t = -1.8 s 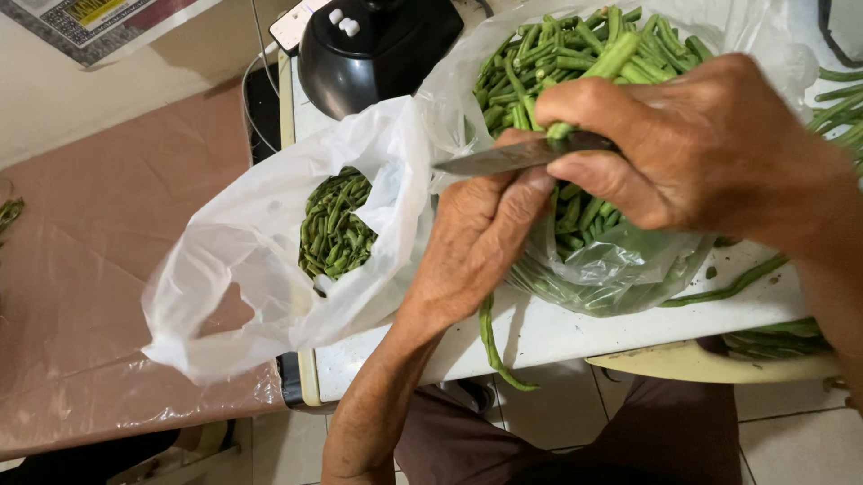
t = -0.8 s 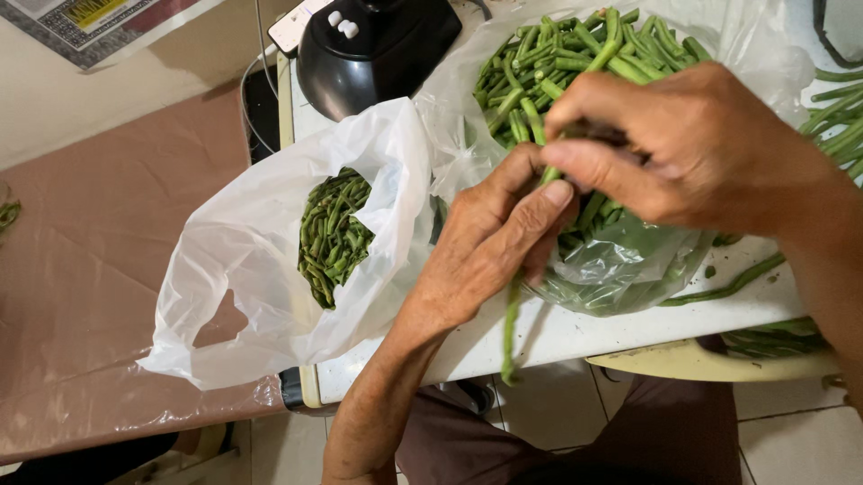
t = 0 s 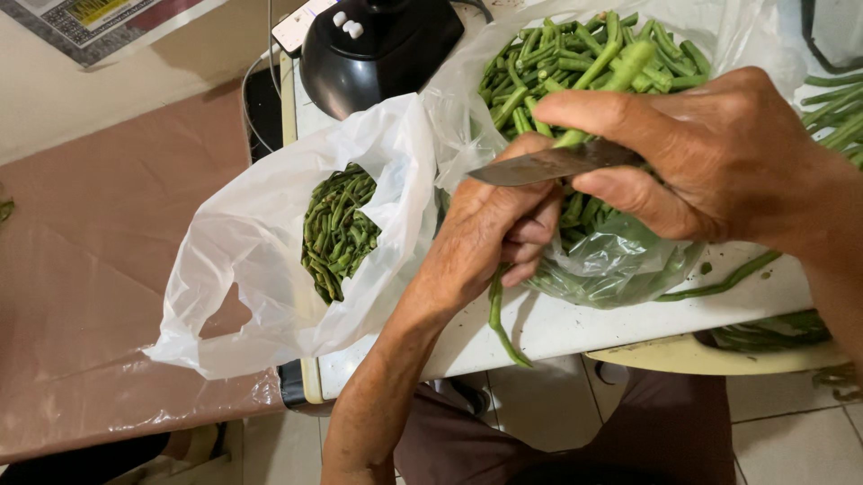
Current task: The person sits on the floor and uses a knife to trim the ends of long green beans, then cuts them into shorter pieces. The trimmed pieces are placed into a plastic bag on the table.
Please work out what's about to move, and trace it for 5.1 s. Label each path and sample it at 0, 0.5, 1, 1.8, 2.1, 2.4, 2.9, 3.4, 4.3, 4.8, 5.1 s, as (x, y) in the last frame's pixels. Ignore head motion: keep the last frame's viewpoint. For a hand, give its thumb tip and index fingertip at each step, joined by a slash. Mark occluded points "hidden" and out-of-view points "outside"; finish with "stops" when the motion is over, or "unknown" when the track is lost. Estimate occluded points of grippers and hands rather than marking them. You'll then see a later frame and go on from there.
small kitchen knife: (576, 159) (613, 113) (653, 63) (569, 166) (569, 138) (579, 139) (595, 141) (568, 174) (576, 153) (580, 142) (661, 59)
small bunch of long green beans: (566, 141) (573, 157) (577, 155) (570, 147) (583, 162) (561, 149) (575, 174) (564, 148) (601, 193) (568, 175) (587, 157)
left hand: (528, 166)/(562, 187) (559, 175)/(581, 198) (563, 177)/(582, 200) (546, 176)/(571, 189) (577, 186)/(590, 194) (552, 170)/(569, 187) (573, 186)/(583, 199) (537, 178)/(557, 204) (593, 205)/(595, 196) (574, 183)/(579, 191) (571, 187)/(584, 202)
right hand: (585, 188)/(567, 114) (643, 109)/(618, 48) (637, 100)/(629, 109) (587, 170)/(574, 137) (598, 141)/(588, 143) (623, 91)/(606, 27) (603, 159)/(606, 162) (580, 201)/(562, 120) (617, 88)/(613, 79) (586, 171)/(590, 161) (651, 99)/(647, 98)

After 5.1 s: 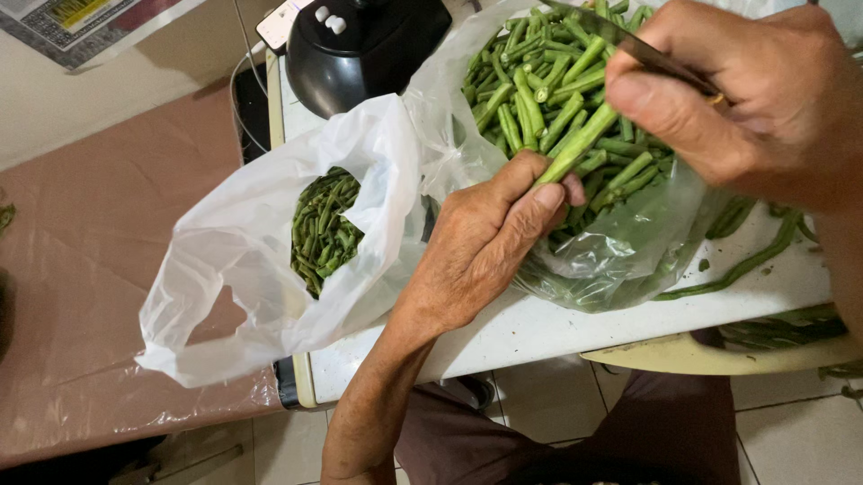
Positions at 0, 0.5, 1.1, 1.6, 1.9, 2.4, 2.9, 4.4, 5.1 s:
small kitchen knife: (641, 51) (537, 179) (584, 123) (628, 69) (539, 175) (585, 142) (631, 109) hidden hidden
small bunch of long green beans: (566, 159) (552, 143) (555, 161) (557, 151) (541, 136) (574, 189) (553, 155) (421, 154) hidden
left hand: (549, 193)/(567, 205) (525, 194)/(557, 186) (550, 184)/(565, 195) (516, 179)/(557, 198) (491, 176)/(536, 176) (544, 203)/(579, 219) (516, 174)/(560, 195) (415, 171)/(442, 168) (265, 265)/(255, 279)
right hand: (631, 95)/(629, 93) (551, 213)/(536, 136) (617, 92)/(599, 18) (606, 98)/(600, 86) (566, 199)/(540, 111) (582, 112)/(581, 82) (587, 133)/(586, 136) (663, 36)/(637, 20) (790, 239)/(755, 203)

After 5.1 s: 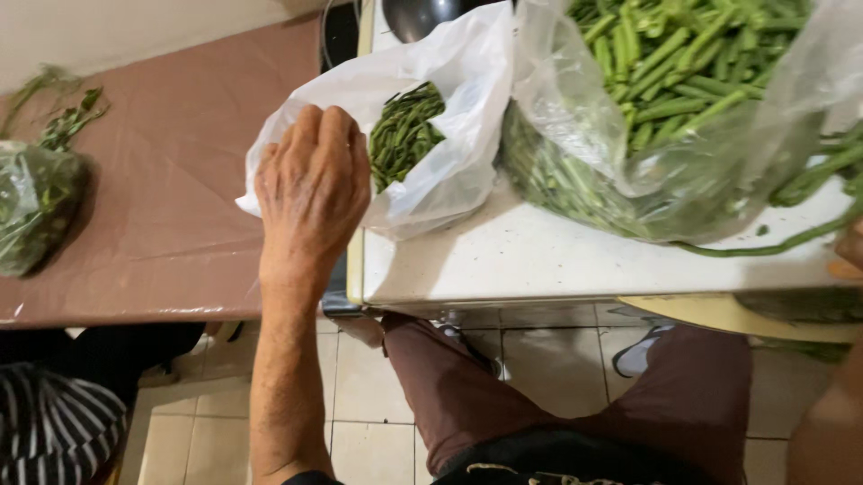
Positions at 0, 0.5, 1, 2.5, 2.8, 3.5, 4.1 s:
clear plastic bag of cut beans: (667, 94) (667, 94) (667, 94) (696, 106) (691, 131) (678, 132) (668, 120)
left hand: (353, 133)/(342, 143) (430, 116)/(423, 97) (677, 85)/(702, 19) outside/(552, 8) (531, 46)/(506, 63) (799, 155)/(812, 60) (770, 77)/outside
right hand: (848, 190)/(818, 159) outside outside/(855, 212) outside outside outside outside

